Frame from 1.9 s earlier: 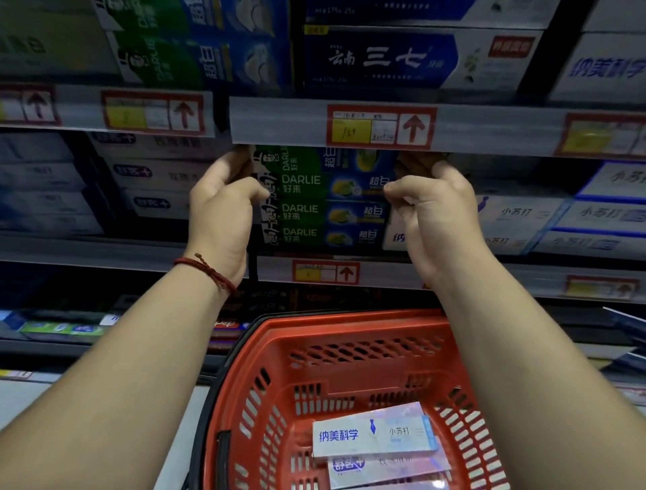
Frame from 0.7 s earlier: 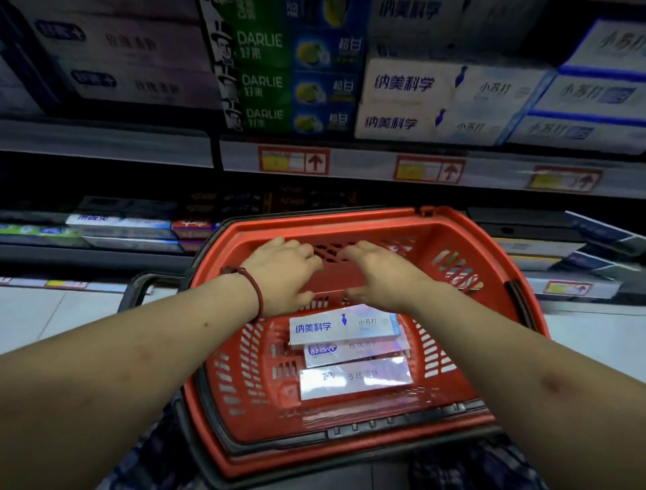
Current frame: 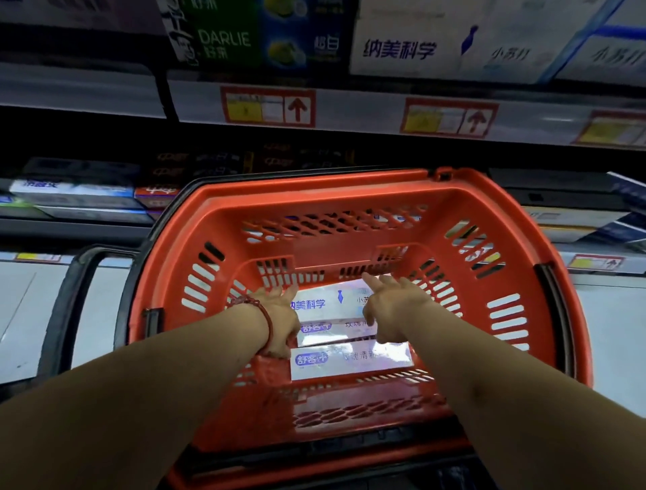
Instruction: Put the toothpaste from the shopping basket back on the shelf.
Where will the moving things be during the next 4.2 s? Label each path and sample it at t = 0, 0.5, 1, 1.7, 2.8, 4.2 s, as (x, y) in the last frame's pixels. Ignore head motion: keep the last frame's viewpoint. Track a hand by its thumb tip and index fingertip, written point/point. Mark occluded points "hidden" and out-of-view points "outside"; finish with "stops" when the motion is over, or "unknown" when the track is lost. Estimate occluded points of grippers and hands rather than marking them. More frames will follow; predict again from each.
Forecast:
white and blue toothpaste box: (336, 300) (340, 297) (338, 297) (353, 217) outside outside
left hand: (288, 352)/(286, 339) (283, 336)/(289, 328) (282, 310)/(300, 299) (273, 251)/(281, 198) outside outside
right hand: (377, 333)/(366, 316) (387, 333)/(369, 311) (380, 333)/(364, 319) (434, 244)/(444, 164) outside outside

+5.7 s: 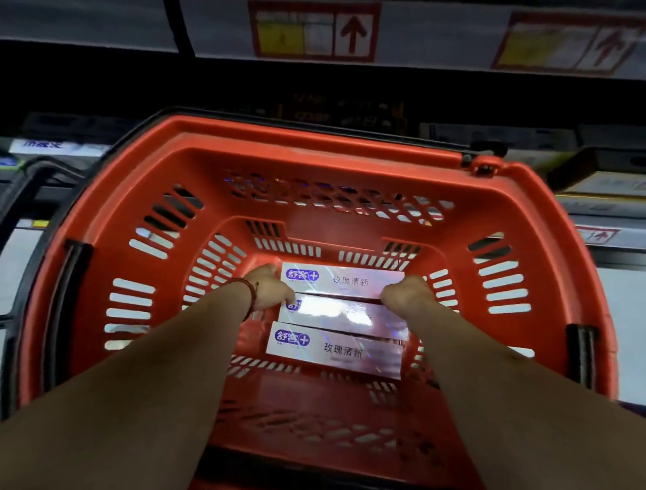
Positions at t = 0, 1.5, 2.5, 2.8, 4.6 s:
pink toothpaste box: (341, 281) outside outside outside hidden
pink toothpaste box: (343, 315) (343, 315) (343, 315) (343, 315) (259, 302)
left hand: (301, 307)/(285, 277) outside outside outside (201, 333)/(203, 335)
right hand: (389, 294)/(392, 292) (176, 112)/(174, 88) outside outside (289, 308)/(314, 312)

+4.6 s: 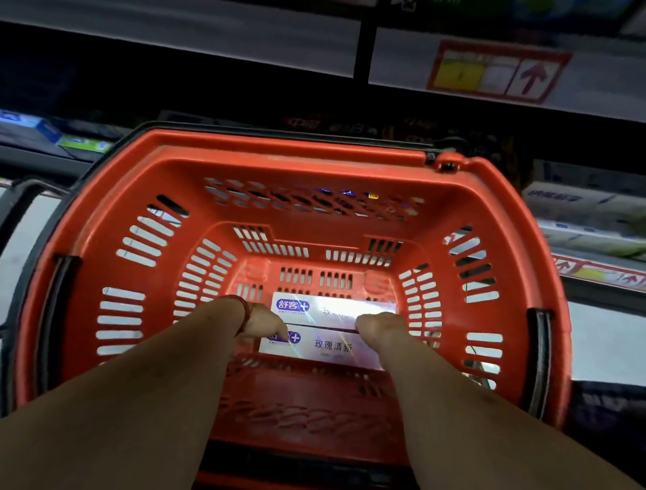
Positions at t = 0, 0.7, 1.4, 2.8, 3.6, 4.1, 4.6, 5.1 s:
pink toothpaste box: (333, 311) (292, 279) (238, 82) outside outside stops
pink toothpaste box: (325, 346) (325, 346) (325, 346) (325, 346) (325, 346) (323, 309) (321, 278) (295, 204)
left hand: (282, 335)/(282, 336) (211, 260)/(207, 265) (25, 84)/(52, 28) outside (256, 211)/(266, 213) unknown
right hand: (368, 322)/(386, 329) (364, 260)/(366, 270) (398, 12)/(387, 39) outside (321, 179)/(325, 196) unknown

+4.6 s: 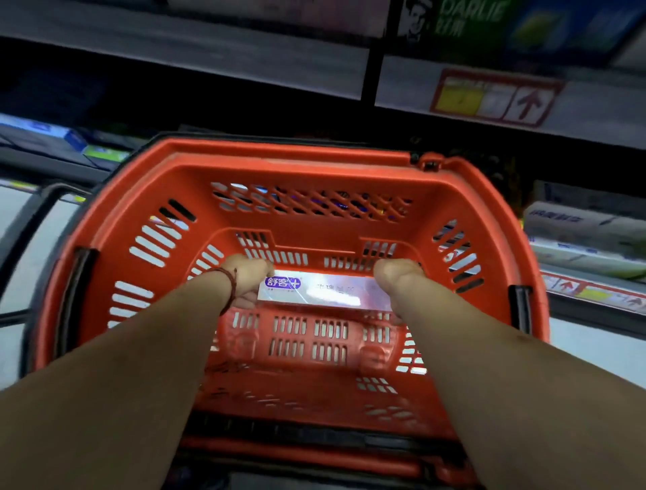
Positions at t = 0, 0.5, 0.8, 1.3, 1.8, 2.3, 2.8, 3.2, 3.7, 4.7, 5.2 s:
pink toothpaste box: (325, 290) (309, 211) (278, 151) outside outside outside outside outside outside stops
left hand: (273, 274)/(273, 285) (199, 200)/(213, 211) (133, 137)/(153, 153) outside outside outside outside outside outside (279, 19)/outside outside
right hand: (384, 265)/(388, 273) (391, 176)/(393, 185) (384, 93)/(398, 107) outside outside outside outside outside outside outside (351, 2)/outside

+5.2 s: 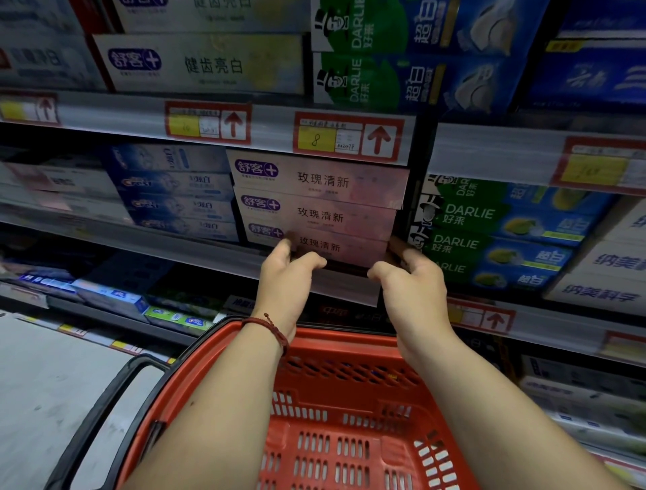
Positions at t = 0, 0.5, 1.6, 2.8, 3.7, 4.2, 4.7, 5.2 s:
left hand: (326, 262)/(325, 236) (325, 259)/(323, 235) (244, 236)/(249, 209) (376, 271)/(359, 231) (436, 269)/(406, 236) (421, 269)/(402, 236) (415, 269)/(397, 238) (421, 270)/(398, 238)
right hand: (372, 270)/(378, 238) (374, 271)/(375, 243) (384, 243)/(388, 222) (434, 262)/(444, 233) (561, 293)/(560, 270) (543, 294)/(543, 271) (540, 292)/(539, 274) (536, 297)/(535, 275)

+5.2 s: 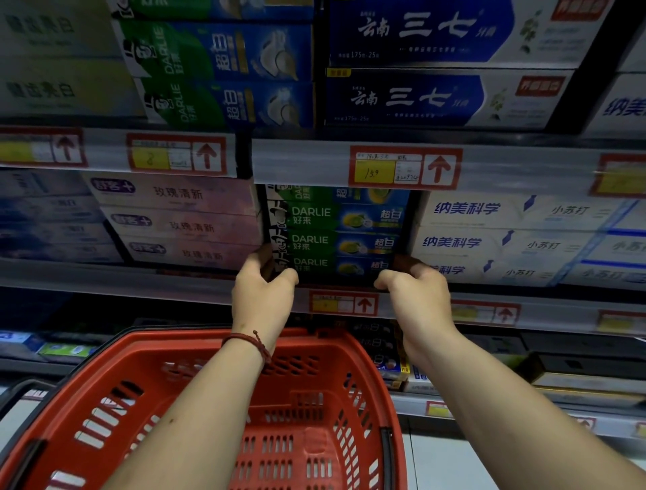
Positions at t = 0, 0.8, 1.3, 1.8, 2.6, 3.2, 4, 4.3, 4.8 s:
left hand: (290, 268)/(272, 242) (280, 247)/(271, 217) (277, 248)/(271, 223) (288, 258)/(272, 237) (298, 259)/(282, 237) (288, 225)/(277, 194) (349, 269)/(353, 242) (413, 289)/(404, 254) (434, 285)/(423, 253)
right hand: (380, 280)/(383, 261) (379, 259)/(396, 225) (378, 264)/(392, 246) (370, 268)/(379, 241) (368, 265)/(390, 226) (373, 243)/(385, 217) (403, 267)/(416, 225) (487, 282)/(499, 251) (561, 280)/(576, 259)

